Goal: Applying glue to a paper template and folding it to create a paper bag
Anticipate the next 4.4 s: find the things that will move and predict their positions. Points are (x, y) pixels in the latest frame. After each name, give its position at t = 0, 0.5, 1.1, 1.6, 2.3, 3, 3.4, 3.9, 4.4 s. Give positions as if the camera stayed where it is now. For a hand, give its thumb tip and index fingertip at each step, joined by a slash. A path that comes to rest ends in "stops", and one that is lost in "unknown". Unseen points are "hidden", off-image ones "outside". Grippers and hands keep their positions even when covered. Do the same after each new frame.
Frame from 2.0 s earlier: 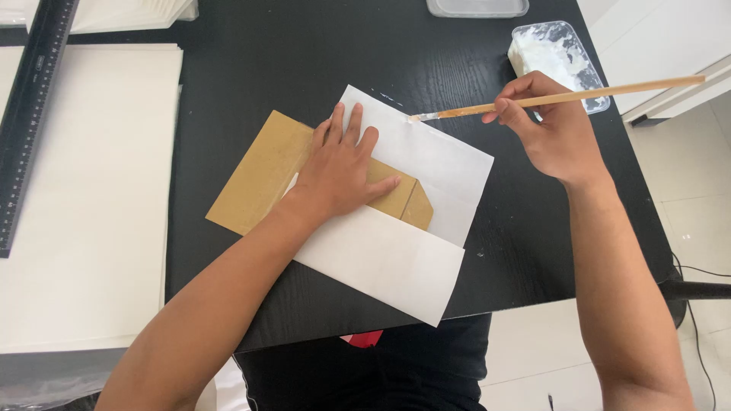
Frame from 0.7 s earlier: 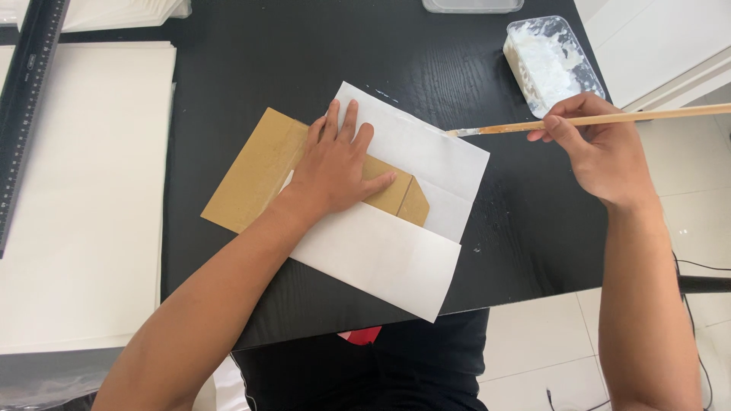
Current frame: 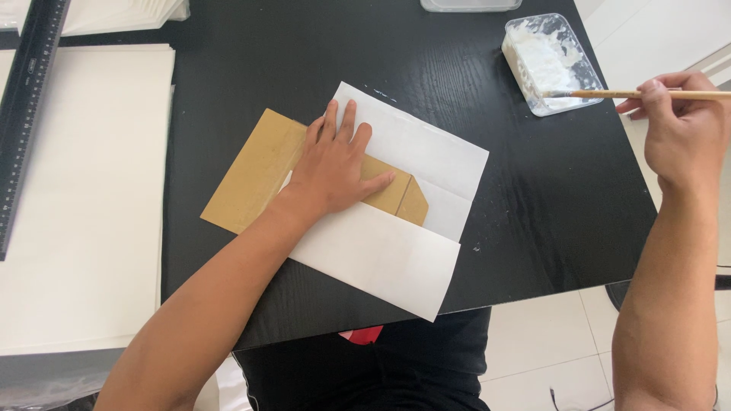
long wooden glue brush: (691, 95) (690, 81) (695, 78) (689, 75) (583, 104) (591, 113) (600, 130) (610, 145) (616, 162)
right hand: (648, 79)/(645, 89) (695, 59)/(684, 75) (663, 58)/(656, 75) (674, 52)/(666, 69) (528, 88)/(511, 106) (528, 98)/(513, 119) (536, 113)/(526, 130) (545, 126)/(540, 138) (558, 142)/(554, 154)

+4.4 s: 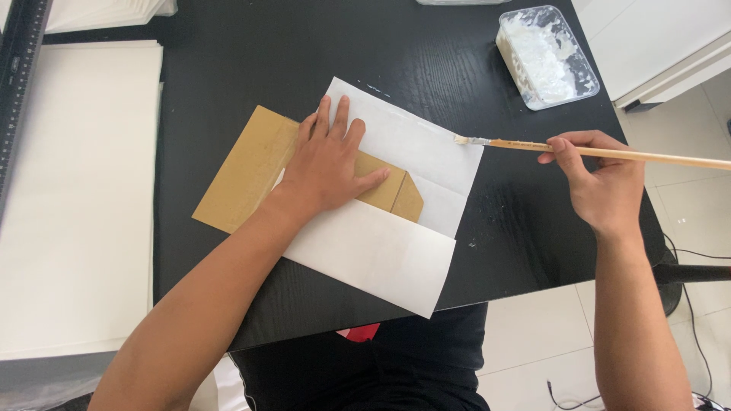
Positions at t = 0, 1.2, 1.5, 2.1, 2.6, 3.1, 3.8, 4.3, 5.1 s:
long wooden glue brush: (611, 154) (515, 90) (532, 101) (508, 85) (680, 51) (678, 66) (592, 98) (536, 99) (580, 113)
right hand: (553, 134)/(549, 147) (458, 81)/(454, 93) (475, 93)/(470, 106) (452, 79)/(449, 94) (648, 35)/(651, 45) (634, 55)/(638, 73) (536, 89)/(540, 95) (478, 96)/(482, 99) (513, 105)/(514, 109)

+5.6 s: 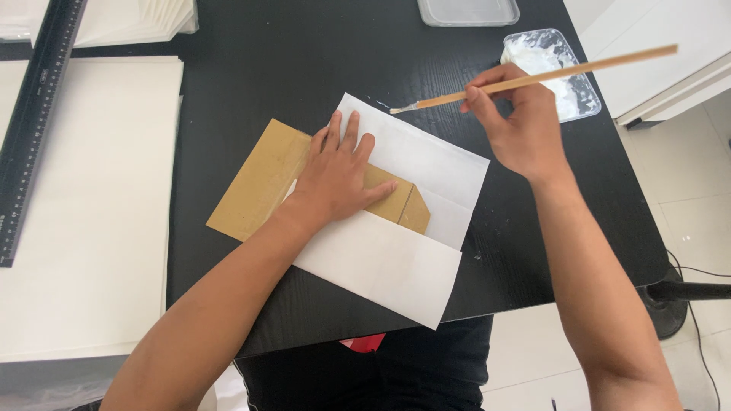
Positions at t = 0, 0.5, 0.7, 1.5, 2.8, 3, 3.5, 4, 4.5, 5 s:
long wooden glue brush: (533, 79) (523, 92) (558, 81) (544, 89) (613, 127) (620, 124) (597, 137) (618, 160) (706, 102) (687, 104)
right hand: (468, 87)/(470, 92) (460, 102)/(463, 106) (488, 101)/(487, 108) (482, 108)/(481, 111) (556, 140)/(552, 150) (574, 121)/(564, 128) (529, 127)/(532, 135) (561, 151)/(565, 161) (666, 88)/(671, 98) (656, 86)/(660, 98)

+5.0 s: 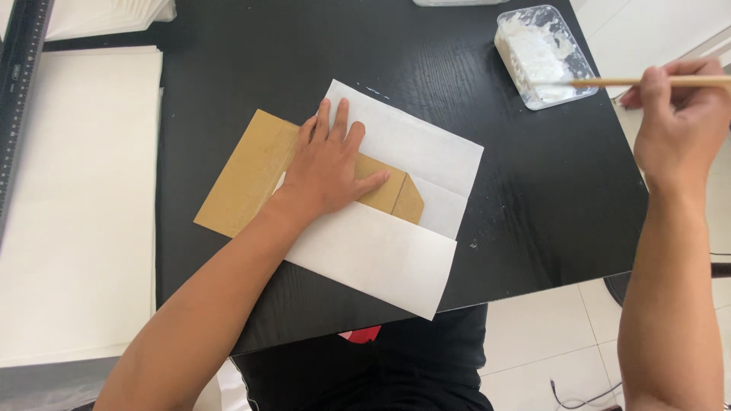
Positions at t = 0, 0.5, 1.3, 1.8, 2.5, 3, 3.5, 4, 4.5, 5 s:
long wooden glue brush: (688, 81) (609, 117) (614, 143) (637, 133) (614, 115) (605, 120) (594, 123) (617, 134) (624, 140) (625, 125)
right hand: (656, 63)/(659, 76) (551, 106)/(541, 129) (558, 126)/(560, 141) (585, 117)/(589, 125) (560, 109)/(562, 121) (542, 124)/(547, 137) (522, 124)/(530, 131) (557, 132)/(560, 140) (565, 137)/(568, 136) (572, 116)/(575, 120)

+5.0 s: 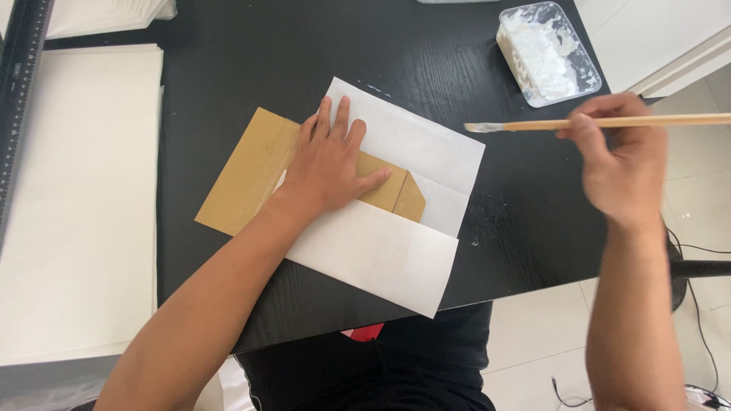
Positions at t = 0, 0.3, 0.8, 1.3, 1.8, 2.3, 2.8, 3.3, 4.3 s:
long wooden glue brush: (628, 121) (584, 119) (625, 140) (644, 141) (550, 100) (465, 70) (458, 76) (488, 84) (630, 136)
right hand: (575, 112)/(578, 116) (515, 109)/(510, 124) (566, 125)/(561, 136) (593, 127)/(588, 135) (491, 96)/(491, 98) (411, 68)/(423, 78) (409, 77)/(418, 83) (437, 85)/(443, 92) (577, 134)/(578, 142)

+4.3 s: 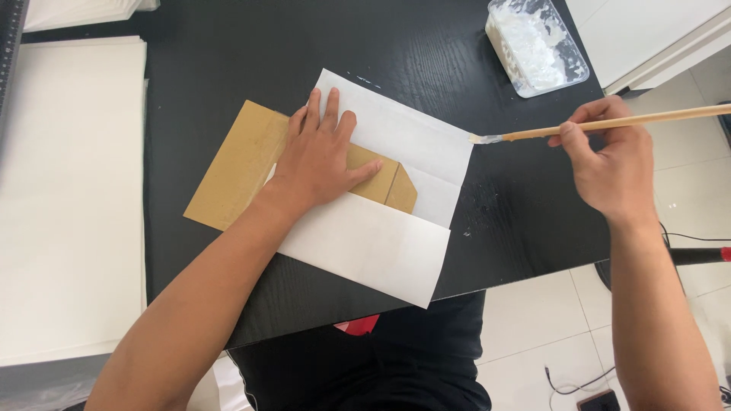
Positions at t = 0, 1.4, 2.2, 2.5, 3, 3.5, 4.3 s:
long wooden glue brush: (617, 122) (588, 120) stops
left hand: (378, 162)/(347, 127) (378, 133)/(368, 114) (295, 287)/(287, 267) (296, 278)/(289, 267) (297, 272)/(293, 256) (297, 272)/(293, 256) (319, 271)/(317, 251)
right hand: (566, 122)/(566, 130) (574, 114)/(588, 101) (490, 196)/(474, 190) (491, 193)/(470, 190) (502, 191)/(467, 177) (462, 100)/(451, 97) (402, 87)/(407, 99)

